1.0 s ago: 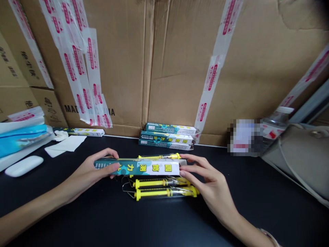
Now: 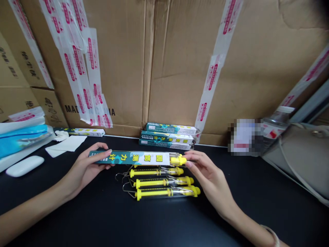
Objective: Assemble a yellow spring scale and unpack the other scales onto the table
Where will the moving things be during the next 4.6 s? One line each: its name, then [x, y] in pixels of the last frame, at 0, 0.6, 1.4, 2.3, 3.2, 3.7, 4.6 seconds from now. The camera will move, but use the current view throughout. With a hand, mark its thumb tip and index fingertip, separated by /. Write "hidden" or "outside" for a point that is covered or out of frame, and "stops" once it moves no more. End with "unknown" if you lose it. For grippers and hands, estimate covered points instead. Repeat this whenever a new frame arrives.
teal and white scale box: [131, 158] [130, 160] [122, 146] [133, 153] [147, 163] [150, 167] [150, 165]
yellow spring scale: [176, 161] [181, 163] [185, 156] [160, 176] [159, 179] stops
left hand: [114, 150]/[107, 149] [115, 152]/[107, 151] [109, 145]/[100, 146] [113, 152]/[110, 146] [121, 172]/[122, 164] [122, 178]/[123, 171] [122, 175]/[127, 169]
right hand: [188, 162]/[184, 160] [182, 163]/[180, 157] [202, 152]/[198, 156] [177, 174]/[176, 174] [179, 177]/[180, 153] [182, 168]/[192, 152] [184, 166]/[185, 152]

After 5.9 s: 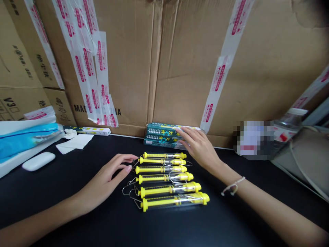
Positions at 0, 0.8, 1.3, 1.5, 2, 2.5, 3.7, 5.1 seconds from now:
left hand: [131, 165]/[138, 159] [132, 170]/[138, 166] [130, 159]/[133, 157] [133, 147]/[134, 142] [152, 136]/[152, 131] [151, 138]/[151, 133] unknown
right hand: [183, 140]/[177, 130] [180, 135]/[175, 126] [179, 138]/[174, 129] [178, 138]/[174, 129] [180, 136]/[176, 128] [183, 136]/[176, 128] [197, 147]/[198, 147] [192, 148]/[197, 138]

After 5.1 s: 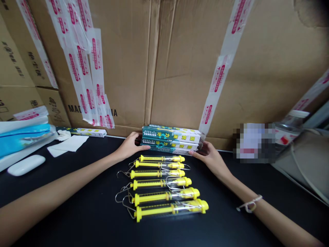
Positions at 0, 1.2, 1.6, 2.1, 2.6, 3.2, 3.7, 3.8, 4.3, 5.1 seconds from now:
teal and white scale box: [171, 134] [171, 134] [171, 134] [172, 136] [185, 124] [178, 129] [170, 132] stops
right hand: [191, 150]/[196, 140] [192, 148]/[202, 132] [195, 146]/[196, 138] [199, 140]/[199, 134] [207, 138]/[210, 131] [202, 137]/[204, 130] [198, 141]/[195, 135] [197, 142]/[194, 135] [192, 155]/[187, 150] [183, 164]/[178, 157]

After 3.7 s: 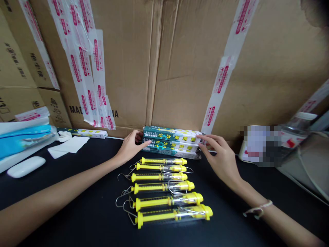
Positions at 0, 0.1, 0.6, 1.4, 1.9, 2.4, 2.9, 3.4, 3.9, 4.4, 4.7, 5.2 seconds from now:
yellow spring scale: [163, 187] [163, 187] [163, 187] [163, 187] [170, 189] [170, 185] [156, 180] [150, 175] [134, 171] stops
yellow spring scale: [174, 215] [174, 215] [174, 215] [174, 215] [173, 217] [162, 209] [144, 202] [139, 195] [155, 194] [152, 193] [151, 194] [151, 191]
yellow spring scale: [168, 201] [168, 201] [168, 201] [168, 201] [173, 203] [170, 197] [154, 191] [146, 185] [126, 183] stops
yellow spring scale: [159, 177] [159, 177] [159, 177] [159, 177] [158, 177] [154, 174] [140, 170] [134, 166] stops
yellow spring scale: [161, 167] [161, 167] [161, 167] [161, 167] [160, 167] [158, 166] [146, 163] [142, 159] stops
yellow spring scale: [163, 161] [163, 161] [163, 161] [163, 161] [162, 161] [159, 159] [147, 157] [141, 154] stops
left hand: [150, 141]/[144, 137] [151, 141]/[144, 137] [145, 137]/[143, 133] [149, 195]/[156, 158] outside/[181, 176] [186, 229]/[175, 162] [163, 217]/[163, 159] [152, 210]/[162, 159] [155, 199]/[167, 190] [151, 196]/[159, 186] [153, 199]/[151, 196] [158, 199]/[152, 189]
right hand: [201, 144]/[198, 137] [200, 145]/[197, 137] [195, 158]/[190, 153] [186, 168]/[180, 160] [184, 171]/[177, 161] [190, 166]/[180, 158] [174, 206]/[170, 190] [167, 202]/[165, 198] [189, 188]/[190, 200] [182, 195]/[187, 199] [183, 191]/[189, 198] [180, 188]/[181, 190]

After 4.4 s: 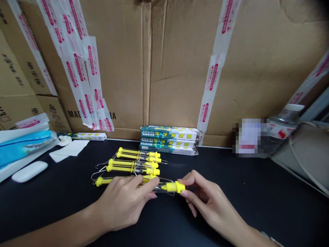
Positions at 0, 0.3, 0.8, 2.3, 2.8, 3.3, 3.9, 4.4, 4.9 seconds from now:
left hand: [150, 191]/[158, 182] [152, 194]/[150, 192] [156, 193]/[151, 185] [157, 192]/[150, 190] [157, 192]/[149, 191] [156, 192]/[149, 191] stops
right hand: [178, 189]/[184, 192] [179, 184]/[185, 191] [177, 182]/[178, 184] [178, 182]/[180, 188] [181, 177]/[179, 184] [181, 177]/[178, 184] [177, 186]/[177, 182] [179, 187]/[186, 182] [179, 189]/[187, 189]

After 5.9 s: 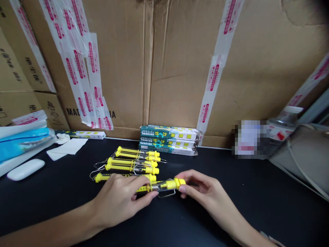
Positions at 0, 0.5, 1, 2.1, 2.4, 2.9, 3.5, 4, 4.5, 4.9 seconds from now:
small yellow cap nut: [182, 183] [186, 185] [187, 191] [193, 177] [191, 177] [192, 176] [192, 176] [192, 176] hidden hidden
left hand: [153, 190]/[150, 187] [154, 194]/[151, 188] [156, 195]/[152, 191] [154, 190]/[153, 185] [155, 190]/[153, 183] [154, 188]/[152, 180] [158, 192]/[152, 185] [157, 193]/[151, 192] [154, 185]/[149, 183] [145, 181]/[148, 186]
right hand: [177, 187]/[176, 182] [182, 187]/[183, 178] [185, 188]/[187, 192] [189, 176]/[187, 174] [189, 176]/[183, 172] [172, 199]/[176, 192] [172, 197]/[186, 208] [176, 190]/[196, 212] [182, 191]/[175, 181] [188, 192]/[177, 179]

